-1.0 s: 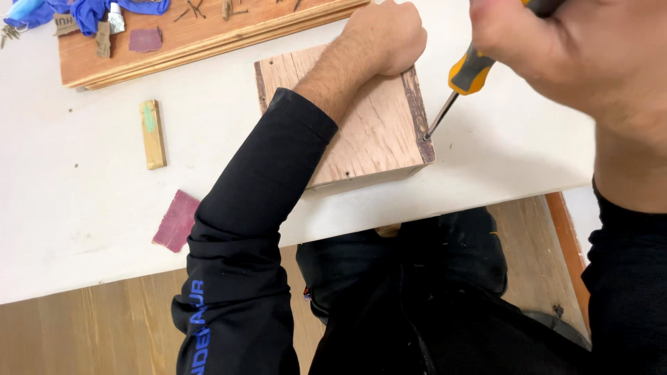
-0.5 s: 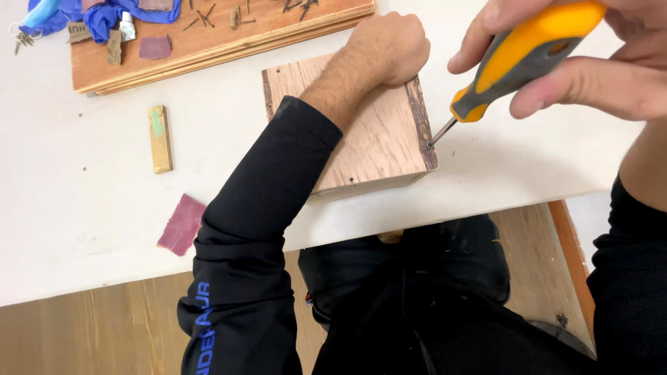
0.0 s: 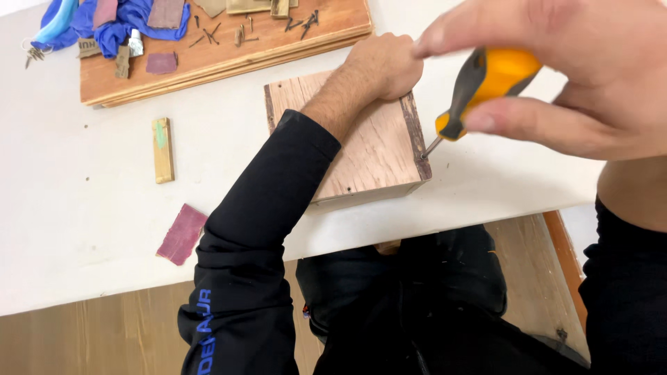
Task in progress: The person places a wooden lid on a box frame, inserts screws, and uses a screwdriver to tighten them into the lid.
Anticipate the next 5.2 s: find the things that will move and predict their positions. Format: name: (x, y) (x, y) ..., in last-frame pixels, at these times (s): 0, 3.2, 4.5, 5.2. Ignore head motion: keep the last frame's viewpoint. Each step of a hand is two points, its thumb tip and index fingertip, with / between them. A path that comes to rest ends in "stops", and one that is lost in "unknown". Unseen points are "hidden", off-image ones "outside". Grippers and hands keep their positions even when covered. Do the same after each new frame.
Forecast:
yellow and black screwdriver: (467, 106) (462, 99) (556, 108) (466, 150)
left hand: (410, 56)/(407, 61) (414, 59)/(402, 62) (411, 54)/(400, 63) (287, 27)/(286, 33)
right hand: (475, 119)/(426, 37) (467, 110)/(431, 41) (616, 114)/(627, 107) (472, 167)/(487, 159)

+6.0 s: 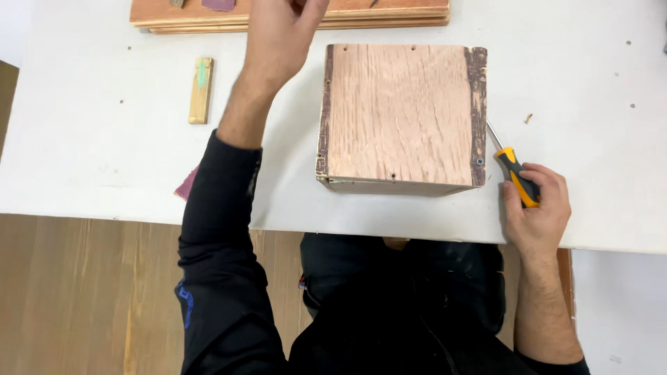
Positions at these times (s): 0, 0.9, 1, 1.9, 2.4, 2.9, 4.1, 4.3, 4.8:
yellow and black screwdriver: (510, 162) (506, 174) (505, 174) (503, 171) (504, 167) (500, 172) (531, 193) stops
wooden box with plywood lid: (402, 118) (402, 118) (402, 118) (402, 118) (402, 118) (402, 118) (402, 89) (399, 87) (410, 103)
left hand: outside/(296, 12) (306, 141)/(321, 143) (308, 142)/(316, 141) unknown
right hand: (512, 182)/(524, 174) (508, 184)/(518, 173) (507, 184)/(518, 173) (506, 183)/(515, 172) (507, 183)/(517, 173) (504, 194)/(514, 184) (475, 145)/(499, 98) (412, 179)/(467, 109) (457, 181)/(490, 124)

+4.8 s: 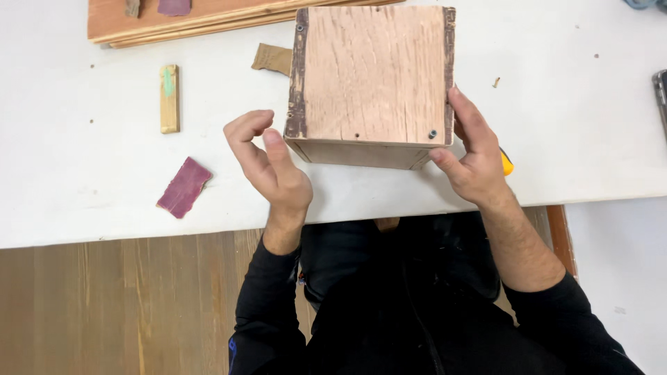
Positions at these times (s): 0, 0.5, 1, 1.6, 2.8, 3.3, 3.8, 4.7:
yellow and black screwdriver: (504, 160) (504, 160) (504, 160) (504, 160) (504, 160) (482, 136) (600, 120) (523, 73)
left hand: (273, 132)/(279, 118) (313, 100)/(304, 78) (306, 108)/(303, 79) (302, 107)/(303, 77) (457, 158)/(411, 118) (459, 154)/(411, 122) stops
right hand: (431, 154)/(455, 91) (428, 153)/(451, 95) (429, 153)/(450, 97) (425, 153)/(451, 99) (427, 157)/(451, 111) (486, 155)/(502, 134) outside (458, 84)/outside

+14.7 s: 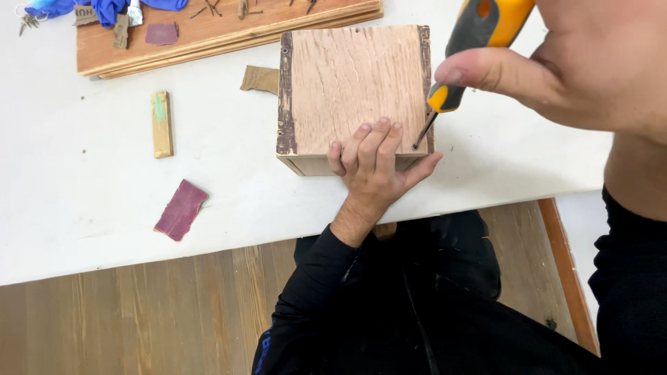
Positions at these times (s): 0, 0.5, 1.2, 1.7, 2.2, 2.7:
yellow and black screwdriver: hidden (449, 70) (479, 102) (517, 129) (540, 123) (489, 152)
wooden box with plywood lid: (355, 97) (355, 97) (355, 97) (359, 100) (419, 98) (419, 98)
left hand: (443, 153)/(396, 130) (442, 152)/(397, 131) (430, 157)/(396, 130) (323, 176)/(289, 157) (302, 117)/(305, 110) (301, 7)/(300, 7)

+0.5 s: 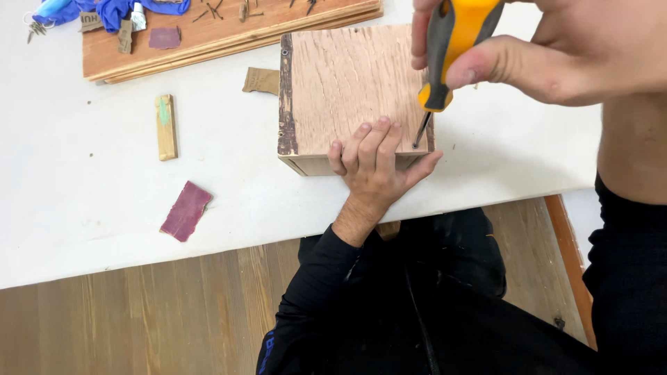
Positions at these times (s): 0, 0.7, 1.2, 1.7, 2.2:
yellow and black screwdriver: (444, 69) (473, 100) (517, 126) (540, 119) (490, 149)
wooden box with plywood lid: (356, 97) (356, 97) (358, 100) (418, 96) (418, 96)
left hand: (443, 151)/(396, 130) (430, 156)/(395, 129) (324, 176)/(290, 157) (302, 118)/(305, 111) (301, 9)/(300, 9)
right hand: (442, 65)/(431, 47) (444, 135)/(484, 25) (490, 131)/(491, 100) (516, 99)/(532, 74) (453, 161)/(476, 112)

